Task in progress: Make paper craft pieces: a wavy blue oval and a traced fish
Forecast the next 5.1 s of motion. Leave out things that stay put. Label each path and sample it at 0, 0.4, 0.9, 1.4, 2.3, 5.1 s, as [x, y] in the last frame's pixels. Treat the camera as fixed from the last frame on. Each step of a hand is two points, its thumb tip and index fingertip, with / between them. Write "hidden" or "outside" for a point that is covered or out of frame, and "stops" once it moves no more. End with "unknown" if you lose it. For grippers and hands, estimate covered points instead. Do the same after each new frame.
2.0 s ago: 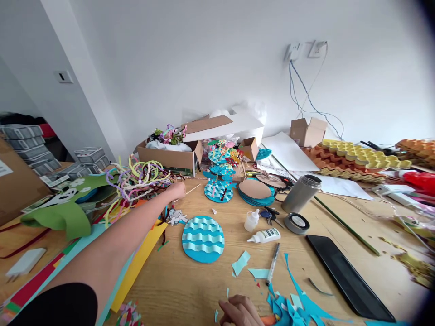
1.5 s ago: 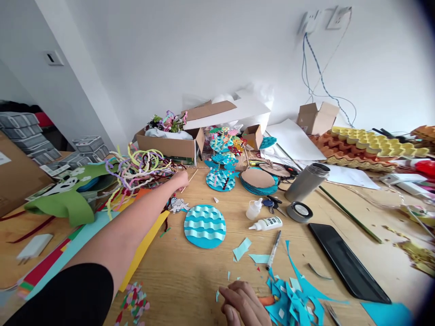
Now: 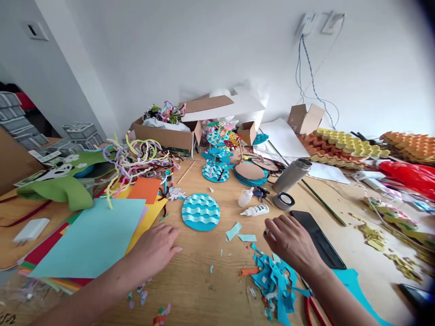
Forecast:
blue oval with wavy strips: [200, 212] [201, 213] [204, 207] [209, 198] stops
pen: [266, 231] [213, 178] [223, 178] [233, 183] [252, 193] outside
small translucent glue bottle: [245, 197] [245, 197] [245, 197] [246, 198] [234, 178] [234, 178]
white labelled glue bottle: [256, 211] [256, 211] [256, 211] [256, 211] [254, 211] [242, 190]
left hand: [176, 248]/[179, 238] [189, 231]/[188, 218] [197, 222]/[197, 209] [201, 210]/[199, 198] [193, 219]/[192, 205] unknown
right hand: [267, 228]/[267, 233] [215, 191]/[210, 191] [223, 194]/[220, 194] [247, 199]/[252, 190] [258, 216]/[251, 207] outside

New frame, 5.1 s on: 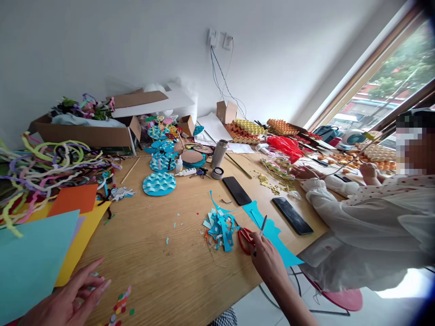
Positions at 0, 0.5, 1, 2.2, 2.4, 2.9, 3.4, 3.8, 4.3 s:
pen: [263, 225] [231, 191] [213, 205] [196, 221] [201, 219] [208, 212] [119, 210] [132, 206] [164, 202]
right hand: [254, 244]/[249, 241] [229, 205]/[223, 202] [208, 228]/[204, 219] [180, 256]/[185, 226] [180, 250]/[187, 223] [186, 239]/[195, 216] [92, 254]/[105, 220] [108, 246]/[122, 219] [147, 230]/[156, 212]

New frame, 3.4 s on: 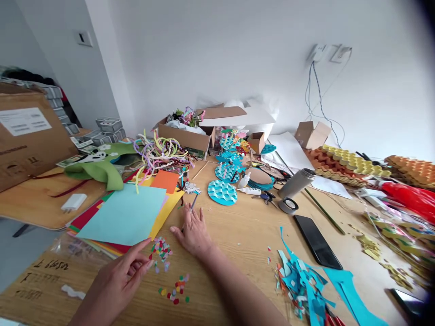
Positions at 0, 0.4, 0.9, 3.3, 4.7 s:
pen: [194, 202] [201, 202] [226, 211] [254, 213] [256, 247]
right hand: [172, 228]/[182, 206] [181, 228]/[191, 210] [207, 231]/[216, 217] [243, 227]/[247, 222] [249, 273]/[254, 253]

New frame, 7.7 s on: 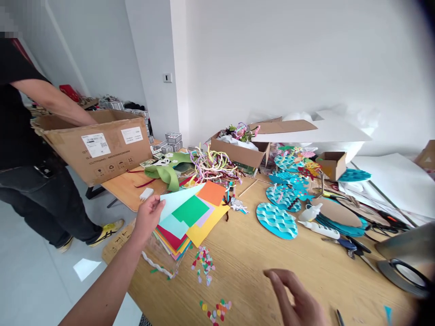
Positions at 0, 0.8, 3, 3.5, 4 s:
large light blue paper sheet: [178, 198] [196, 213] [201, 177] stops
orange paper square: [212, 193] [212, 193] hidden [242, 214] [267, 279]
left hand: [166, 200]/[164, 202] [171, 212]/[174, 199] [201, 200]/[199, 189] [197, 195]/[198, 187] [199, 196]/[198, 187]
right hand: [258, 270]/[255, 270] [211, 209]/[211, 205] unknown

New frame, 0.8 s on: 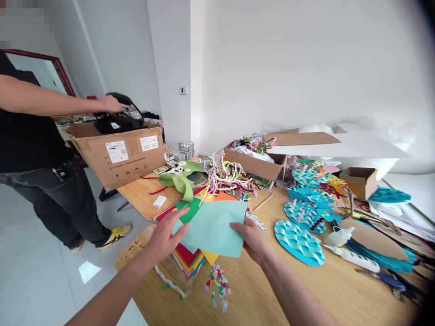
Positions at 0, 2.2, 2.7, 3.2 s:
large light blue paper sheet: [214, 227] [215, 188] stops
orange paper square: [226, 197] hidden [261, 232] [293, 313]
left hand: [187, 224]/[190, 210] [214, 212]/[212, 200] [211, 206]/[211, 198] [213, 207]/[212, 197]

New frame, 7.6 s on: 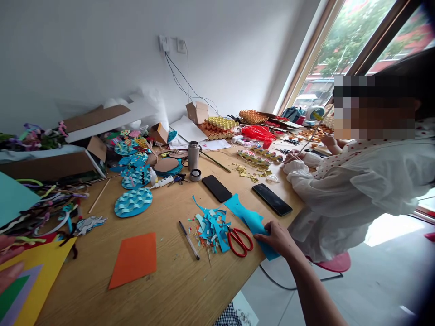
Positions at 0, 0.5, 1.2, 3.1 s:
blue paper piece with curved cutout: [258, 228] [244, 221] [140, 291] hidden
right hand: [256, 233]/[265, 231] [242, 229]/[243, 221] [169, 275]/[173, 278] [151, 245]/[158, 240]

